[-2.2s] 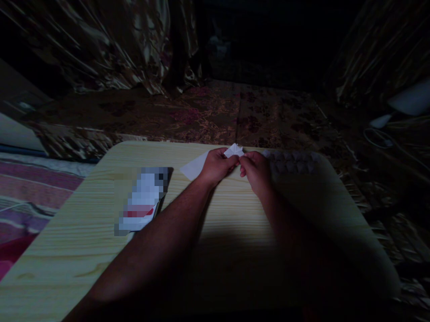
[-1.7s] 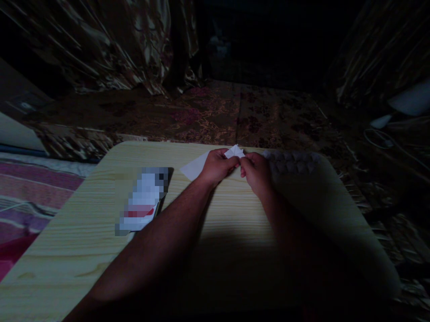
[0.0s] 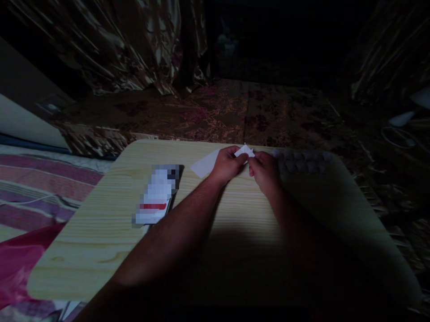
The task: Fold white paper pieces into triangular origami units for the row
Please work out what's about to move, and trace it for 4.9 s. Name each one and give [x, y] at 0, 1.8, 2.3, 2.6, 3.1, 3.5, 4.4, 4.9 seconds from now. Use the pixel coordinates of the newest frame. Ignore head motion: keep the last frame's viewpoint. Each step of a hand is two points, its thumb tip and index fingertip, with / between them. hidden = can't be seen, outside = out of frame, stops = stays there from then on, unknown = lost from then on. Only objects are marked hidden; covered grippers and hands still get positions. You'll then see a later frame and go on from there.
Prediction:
right hand: [249, 158]/[251, 165] [254, 153]/[256, 161] [248, 154]/[250, 157] [249, 157]/[251, 164] [242, 159]/[248, 155] stops

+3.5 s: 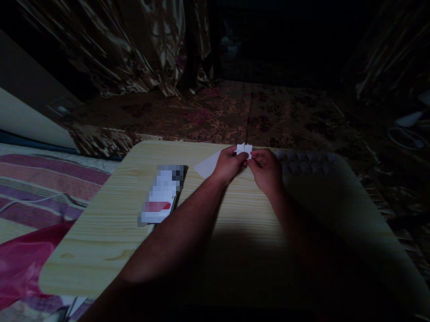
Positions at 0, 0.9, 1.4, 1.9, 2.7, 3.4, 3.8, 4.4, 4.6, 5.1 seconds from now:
small folded white origami paper: [245, 150] [246, 150] [247, 155] [247, 156] [245, 166] [244, 171] [245, 171] [249, 172] stops
left hand: [250, 155]/[248, 155] [253, 155]/[247, 156] [250, 155]/[241, 157] [248, 156]/[241, 157] [250, 159]/[246, 161] [251, 163]/[246, 166] [251, 165]/[247, 167] [253, 164]/[250, 167] [254, 164]/[250, 167] [254, 168]/[246, 168]
right hand: [249, 159]/[251, 155] [250, 159]/[251, 155] [252, 160]/[251, 156] [250, 162]/[251, 156] [249, 164]/[250, 160] [249, 169]/[251, 166] [251, 168]/[251, 166] [255, 164]/[255, 165] stops

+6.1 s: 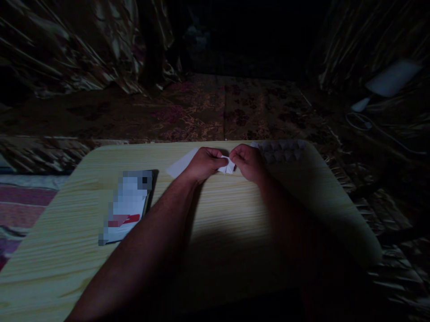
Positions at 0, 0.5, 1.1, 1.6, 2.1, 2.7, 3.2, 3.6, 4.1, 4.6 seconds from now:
small folded white origami paper: [228, 165] [228, 165] [228, 166] [229, 166] [229, 164] [229, 164] [226, 157] [224, 154] stops
left hand: [229, 163]/[221, 165] [230, 163]/[222, 165] [230, 163]/[222, 165] [231, 162]/[224, 165] [231, 163]/[226, 164] [233, 163]/[224, 164] [231, 161]/[227, 161] [228, 157]/[224, 158] [228, 156]/[225, 158] [228, 157]/[228, 156]
right hand: [230, 157]/[231, 157] [230, 156]/[232, 157] [230, 156]/[232, 158] [232, 156]/[236, 151] [233, 155]/[237, 151] [230, 158]/[235, 153] [231, 153]/[235, 149] [229, 159]/[233, 150] stops

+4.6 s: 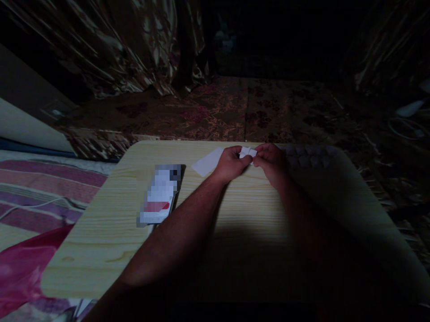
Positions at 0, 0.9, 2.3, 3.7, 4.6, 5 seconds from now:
left hand: [253, 158]/[251, 157] [251, 157]/[248, 158] [249, 152]/[244, 152] [251, 152]/[246, 156] stops

